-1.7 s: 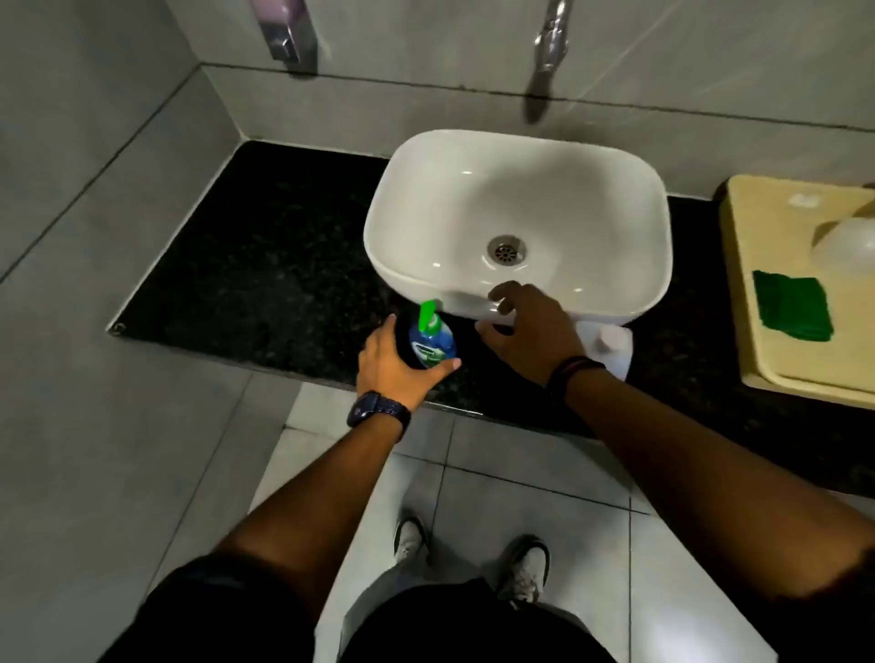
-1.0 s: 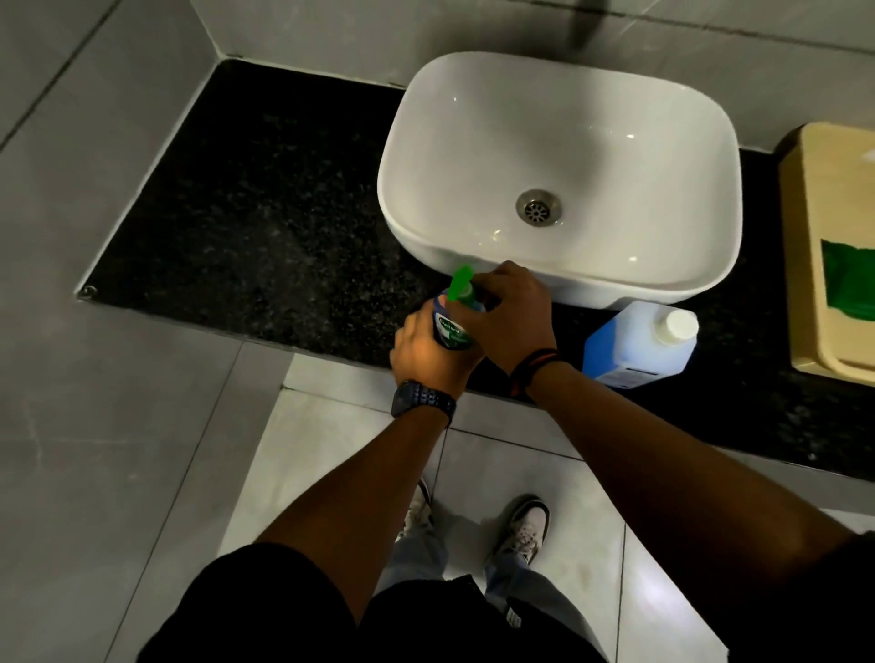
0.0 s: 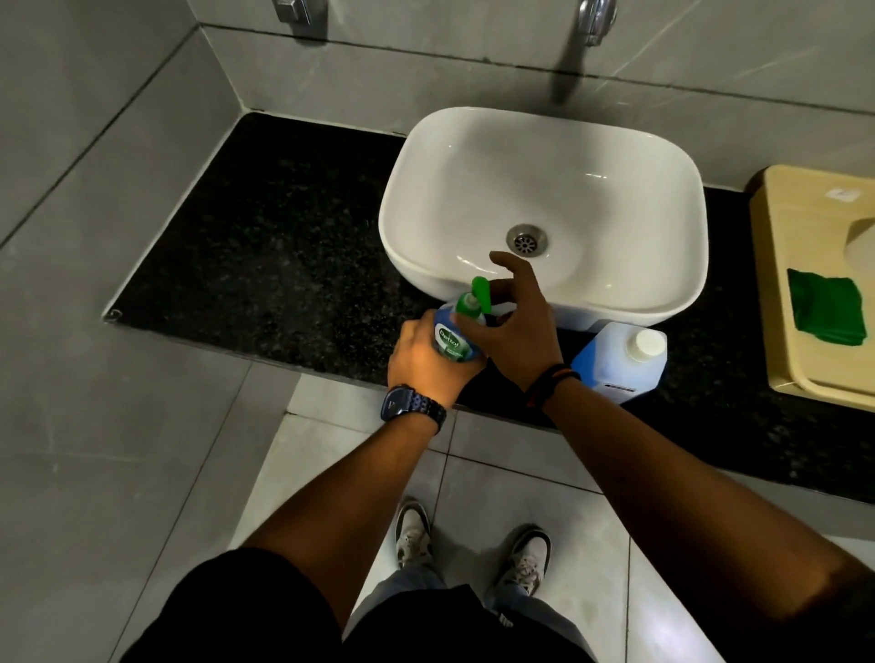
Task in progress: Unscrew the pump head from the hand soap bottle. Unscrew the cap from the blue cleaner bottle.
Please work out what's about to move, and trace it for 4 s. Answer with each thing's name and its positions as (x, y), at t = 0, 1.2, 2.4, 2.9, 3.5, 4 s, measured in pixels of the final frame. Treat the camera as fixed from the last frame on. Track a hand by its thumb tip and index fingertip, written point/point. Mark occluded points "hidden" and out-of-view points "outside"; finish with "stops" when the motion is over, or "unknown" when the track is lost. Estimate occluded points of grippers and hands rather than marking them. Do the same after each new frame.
blue Dettol hand soap bottle: (455, 336) (459, 324) (395, 331) (390, 335) (405, 338) (405, 338)
green pump head with tube: (476, 298) (469, 276) (470, 354) (461, 354) (503, 368) (503, 368)
left hand: (485, 355)/(447, 316) (491, 347)/(454, 305) (422, 345)/(382, 321) (423, 353)/(381, 325) (519, 318)/(476, 285) (653, 361)/(650, 316)
right hand: (456, 315)/(487, 260) (454, 298)/(495, 240) (474, 360)/(464, 337) (463, 369)/(466, 331) (623, 321)/(643, 307) (615, 410)/(646, 337)

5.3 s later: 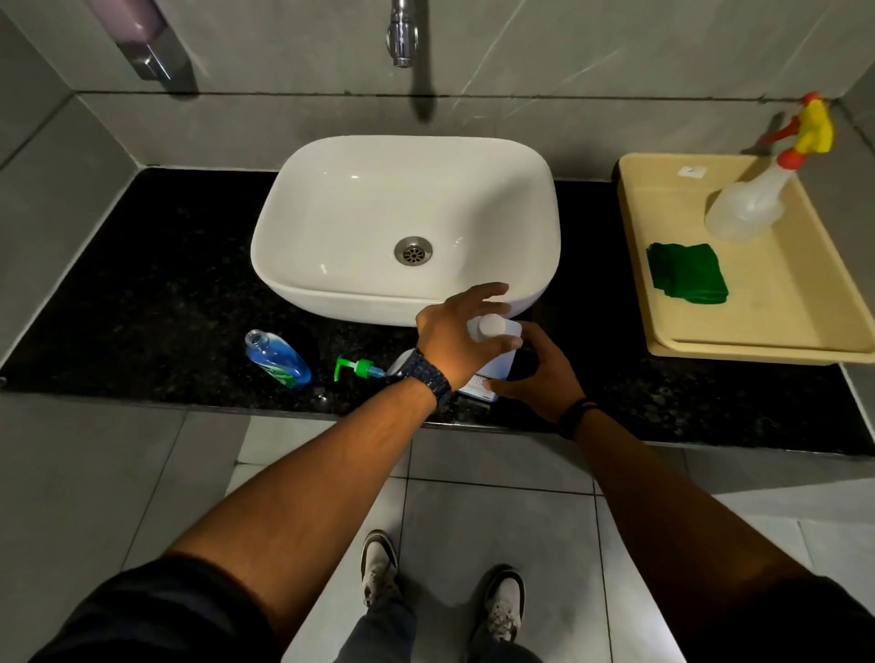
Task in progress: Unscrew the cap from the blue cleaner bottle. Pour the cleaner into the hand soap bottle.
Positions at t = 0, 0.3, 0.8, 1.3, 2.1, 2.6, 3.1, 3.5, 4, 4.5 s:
blue Dettol hand soap bottle: (279, 360) (279, 360) (279, 360) (279, 360) (279, 360) (278, 322) (260, 324) (231, 260) (306, 146) (360, 51)
translucent rectangular blue cleaner bottle: (491, 365) (486, 360) (504, 342) (504, 350) (498, 338) (497, 336) (492, 330) (486, 288) (506, 185) outside
white screw cap: (491, 325) (488, 325) (405, 356) (396, 393) stops
left hand: (524, 339)/(504, 287) (501, 338)/(488, 307) (416, 369)/(406, 345) (408, 401)/(394, 388) (326, 371)/(262, 363) (326, 335)/(242, 313) (289, 335)/(243, 319) (256, 260)/(203, 241) (359, 96)/(302, 112) outside
right hand: (482, 383)/(500, 329) (480, 382)/(497, 326) (500, 364)/(523, 311) (501, 369)/(524, 316) (495, 359)/(519, 305) (496, 354)/(518, 300) (489, 349)/(514, 294) (481, 310)/(511, 247) (496, 219)/(544, 119) outside

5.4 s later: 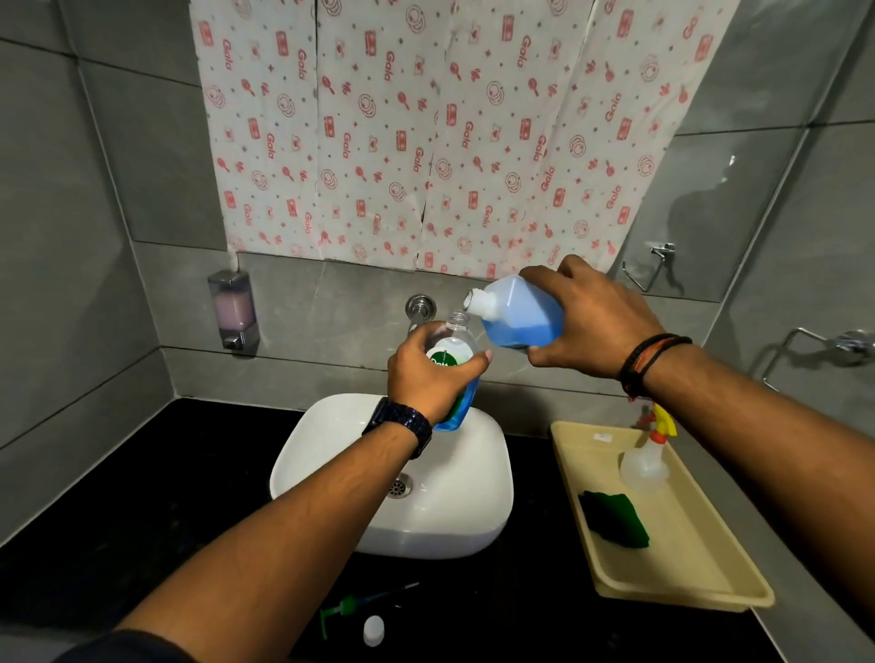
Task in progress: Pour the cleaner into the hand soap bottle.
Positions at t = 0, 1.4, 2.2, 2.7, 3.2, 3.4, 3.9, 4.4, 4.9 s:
blue Dettol hand soap bottle: (451, 366) (454, 360) (453, 359) (454, 355) (456, 352) (456, 353) (452, 353) (443, 358) (409, 390)
translucent rectangular blue cleaner bottle: (521, 312) (522, 300) (523, 296) (525, 291) (528, 288) (526, 289) (524, 288) (531, 332) (499, 370)
left hand: (489, 350)/(455, 329) (492, 342)/(457, 322) (493, 339)/(456, 318) (494, 336)/(457, 315) (496, 332)/(461, 308) (498, 333)/(461, 308) (494, 333)/(454, 303) (481, 333)/(450, 321) (441, 357)/(409, 351)
right hand: (525, 353)/(522, 275) (529, 343)/(521, 259) (531, 339)/(520, 257) (532, 334)/(521, 251) (534, 330)/(525, 247) (532, 332)/(522, 249) (531, 331)/(522, 247) (514, 329)/(548, 283) (486, 372)/(517, 329)

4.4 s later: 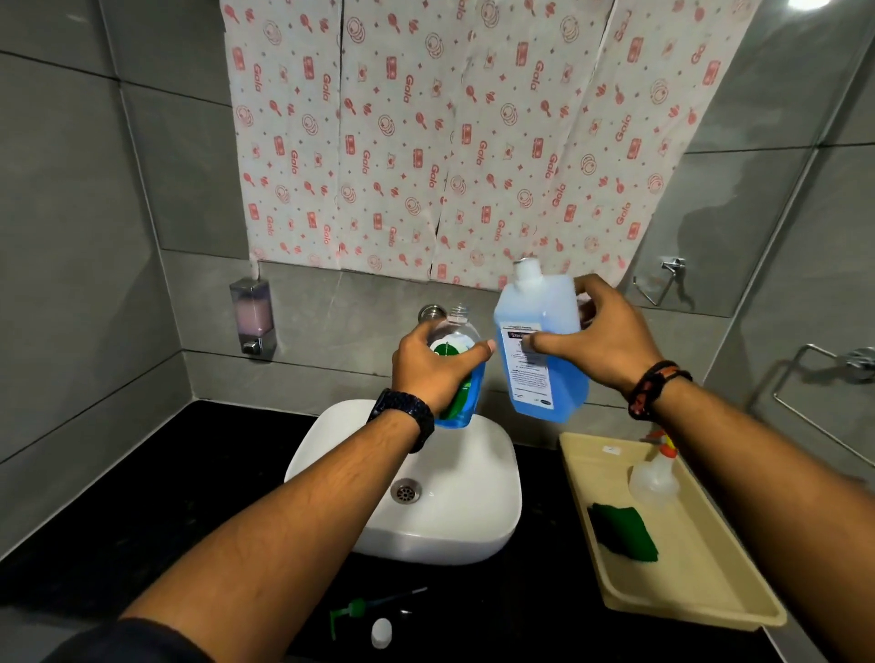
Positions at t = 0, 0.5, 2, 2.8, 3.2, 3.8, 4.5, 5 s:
blue Dettol hand soap bottle: (457, 366) (422, 396) (448, 359) (459, 353) stops
translucent rectangular blue cleaner bottle: (541, 343) (509, 379) (536, 323) (524, 285) stops
left hand: (494, 343)/(463, 331) (454, 365)/(423, 359) (486, 343)/(448, 307) (499, 334)/(456, 294) (499, 333)/(458, 291) (501, 336)/(460, 294) stops
right hand: (525, 340)/(558, 296) (497, 381)/(528, 340) (518, 338)/(538, 267) (528, 326)/(530, 247) (530, 326)/(527, 247) (536, 325)/(528, 246) (538, 324)/(530, 245) (544, 323)/(532, 246)

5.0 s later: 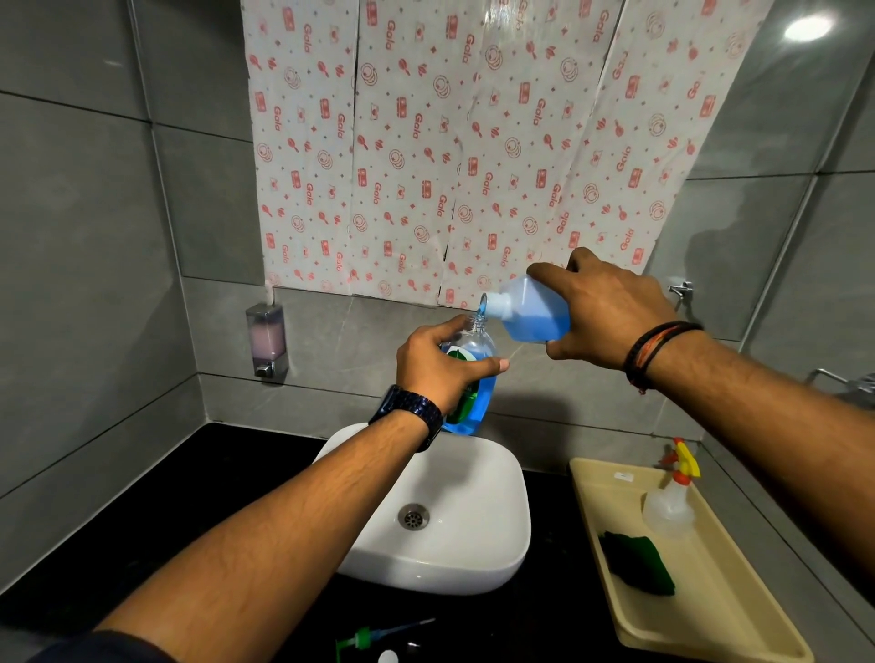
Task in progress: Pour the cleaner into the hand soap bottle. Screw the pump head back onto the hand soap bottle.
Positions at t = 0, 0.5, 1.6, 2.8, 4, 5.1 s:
blue Dettol hand soap bottle: (469, 379) (468, 378) (316, 517) (286, 608) (294, 555) (360, 487)
green pump head with tube: (361, 638) (361, 638) (361, 638) (361, 638) (337, 439) (363, 438)
translucent rectangular blue cleaner bottle: (532, 310) (531, 309) (470, 500) (465, 617) stops
left hand: (510, 359)/(470, 320) (509, 359)/(470, 319) (346, 502)/(314, 469) (318, 615)/(278, 583) (325, 564)/(286, 533) (389, 494)/(361, 451)
right hand: (546, 349)/(534, 275) (543, 349)/(532, 271) (471, 518)/(479, 462) (467, 591)/(497, 565) (329, 453)/(339, 433) (341, 464)/(370, 439)

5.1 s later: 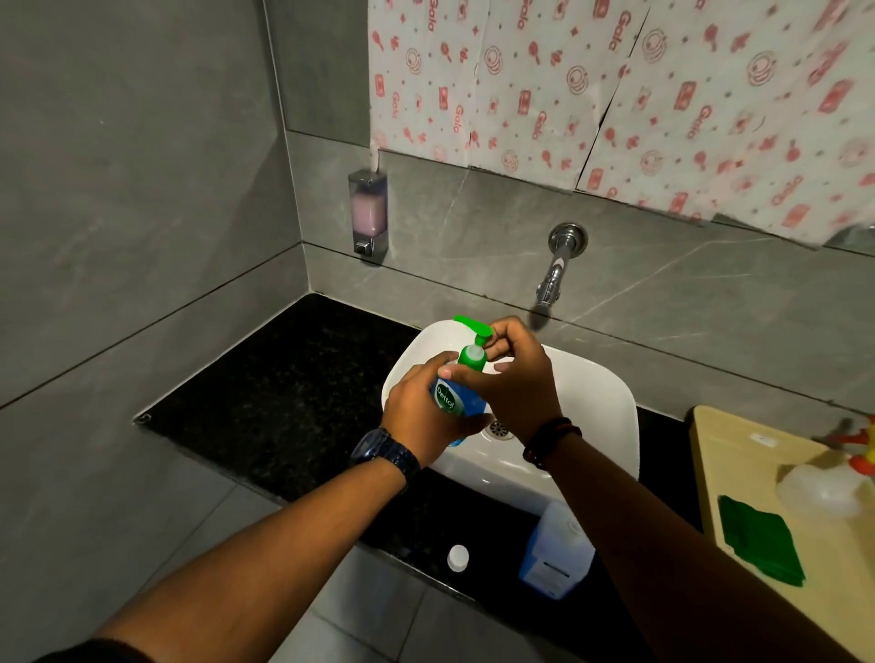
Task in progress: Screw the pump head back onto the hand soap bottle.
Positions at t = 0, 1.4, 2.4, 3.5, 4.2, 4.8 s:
blue Dettol hand soap bottle: (458, 398) (462, 389) (458, 390) (332, 436) (323, 461) (323, 461)
green pump head with tube: (473, 346) (480, 340) (469, 336) (326, 401) (315, 432) (315, 432)
left hand: (491, 414)/(463, 358) (496, 409)/(468, 348) (498, 412)/(461, 346) (362, 445)/(327, 406) (349, 465)/(309, 421) (464, 522)/(453, 492)
right hand: (442, 370)/(479, 347) (460, 353)/(506, 296) (446, 357)/(506, 323) (375, 456)/(396, 430) (345, 511)/(366, 472) (536, 487)/(553, 476)

